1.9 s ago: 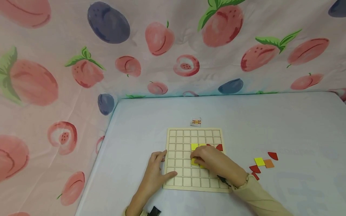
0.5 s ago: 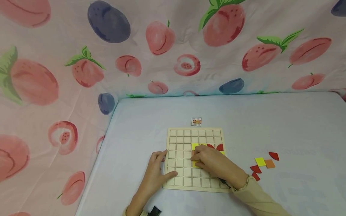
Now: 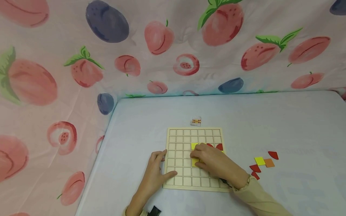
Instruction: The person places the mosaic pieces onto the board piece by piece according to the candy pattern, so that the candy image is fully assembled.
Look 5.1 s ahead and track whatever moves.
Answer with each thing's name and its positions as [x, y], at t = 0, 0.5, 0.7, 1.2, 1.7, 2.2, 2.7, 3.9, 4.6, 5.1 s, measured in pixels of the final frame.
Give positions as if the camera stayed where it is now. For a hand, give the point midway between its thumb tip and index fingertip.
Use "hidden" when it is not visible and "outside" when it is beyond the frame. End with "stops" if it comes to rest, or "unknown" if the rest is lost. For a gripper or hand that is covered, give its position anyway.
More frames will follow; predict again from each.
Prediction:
yellow square tile: [259, 161] [259, 161] [259, 161] [259, 161] [259, 161] [260, 163] [261, 161] [257, 157] [240, 153] [233, 151]
right hand: [195, 161] [208, 158] [216, 156] [234, 157] [246, 165] [249, 167] [256, 165] [253, 162] [239, 156] [231, 153]

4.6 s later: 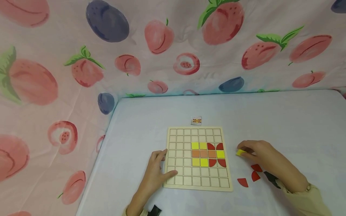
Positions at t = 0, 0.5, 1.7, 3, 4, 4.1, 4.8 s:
yellow square tile: [240, 152] [233, 150] [240, 154] stops
orange square tile: hidden hidden hidden [273, 161] [240, 148] [235, 149] [203, 149]
right hand: [239, 155] [232, 153] [250, 159] [267, 162] [237, 151] [232, 150] [201, 149]

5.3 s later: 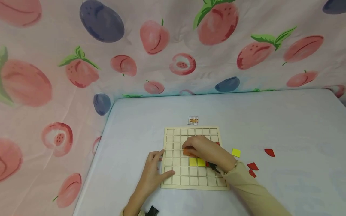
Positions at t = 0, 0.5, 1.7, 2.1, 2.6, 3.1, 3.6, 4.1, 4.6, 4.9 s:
red quarter-circle tile: [252, 166] [252, 166] [252, 166] [252, 166] [252, 166] [252, 166] [252, 166] [249, 162] [246, 159] [245, 156]
right hand: [184, 151] [182, 154] [201, 152] [216, 152] [232, 156] [248, 165] [252, 168] [250, 166] [246, 163] [244, 161]

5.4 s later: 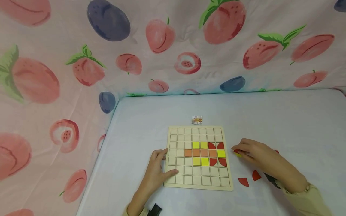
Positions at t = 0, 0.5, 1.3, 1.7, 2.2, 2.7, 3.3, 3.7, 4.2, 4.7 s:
red quarter-circle tile: [236, 151] [218, 146] [198, 145] [190, 145] stops
right hand: [235, 154] [219, 148] [199, 146] [191, 144] [187, 145] [187, 144] [187, 145] [188, 146] [191, 145] [200, 149]

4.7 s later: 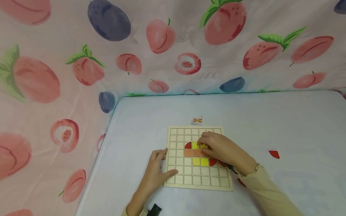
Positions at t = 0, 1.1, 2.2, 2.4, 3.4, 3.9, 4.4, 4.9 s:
red quarter-circle tile: [241, 182] [241, 182] [242, 180] [242, 179] [230, 170] [214, 164] [199, 161] [190, 161]
right hand: [200, 149] [233, 169] [240, 184] [239, 184] [228, 173] [213, 166] [200, 162] [191, 161]

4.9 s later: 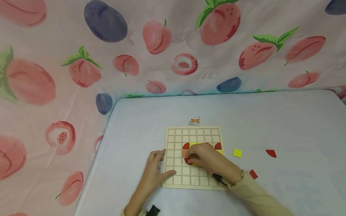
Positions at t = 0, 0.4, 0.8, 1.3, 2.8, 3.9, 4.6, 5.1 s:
right hand: [189, 161] [186, 161] [186, 161] [186, 162] [203, 161] [233, 158] [236, 155] [236, 155]

